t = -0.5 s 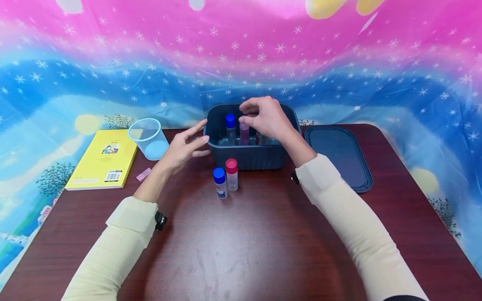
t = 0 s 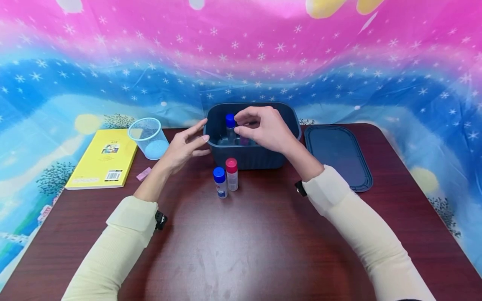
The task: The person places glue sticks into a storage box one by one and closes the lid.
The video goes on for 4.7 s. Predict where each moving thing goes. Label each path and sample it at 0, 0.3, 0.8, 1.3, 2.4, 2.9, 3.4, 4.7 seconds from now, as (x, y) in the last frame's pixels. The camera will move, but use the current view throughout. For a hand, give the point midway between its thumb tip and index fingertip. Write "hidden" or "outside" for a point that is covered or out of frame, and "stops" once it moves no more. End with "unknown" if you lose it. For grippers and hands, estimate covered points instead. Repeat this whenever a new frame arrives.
clear glue stick with red cap: (232, 174) (232, 174) (232, 174) (232, 175) (234, 163) (231, 153) (229, 143) (233, 130)
right hand: (238, 125) (236, 134) (233, 149) (229, 165) (236, 152) (240, 142) (244, 129) (234, 119)

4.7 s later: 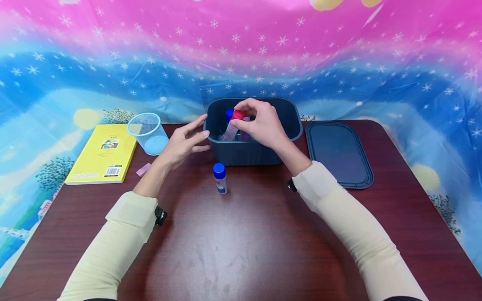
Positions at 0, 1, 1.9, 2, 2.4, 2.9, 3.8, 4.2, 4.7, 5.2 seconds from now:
right hand: (235, 115) (228, 127) (228, 130) (228, 129) (227, 125) (224, 131) (217, 162) (217, 169) (217, 171) (218, 160)

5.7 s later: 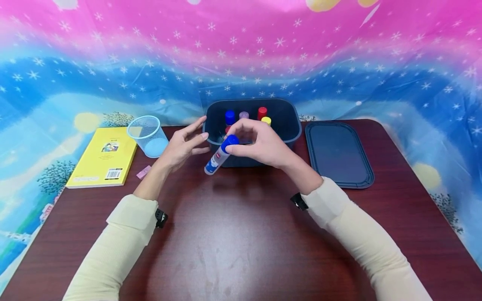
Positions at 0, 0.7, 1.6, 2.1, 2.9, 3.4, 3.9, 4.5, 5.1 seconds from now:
labeled glue stick with blue cap: (221, 156) (234, 134) (259, 122) (253, 128) (248, 134) stops
right hand: (230, 142) (251, 119) (272, 107) (254, 119) (246, 131) (246, 131) (251, 125) (282, 119) (325, 120)

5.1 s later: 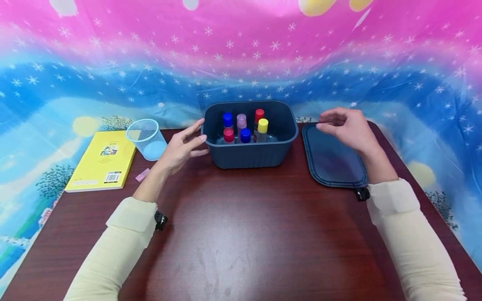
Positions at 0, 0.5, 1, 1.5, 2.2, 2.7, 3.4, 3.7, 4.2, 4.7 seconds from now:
dark blue storage box lid: (336, 154) (336, 154) (336, 154) (335, 154) (329, 146) (330, 130) (338, 111) (322, 107) (289, 98) (262, 91)
left hand: (206, 127) (206, 127) (206, 127) (206, 127) (206, 127) (206, 127) (206, 126) (203, 123) (197, 108) (211, 110)
right hand: (321, 121) (350, 127) (362, 140) (363, 149) (361, 137) (369, 126) (382, 109) (365, 106) (328, 105) (297, 104)

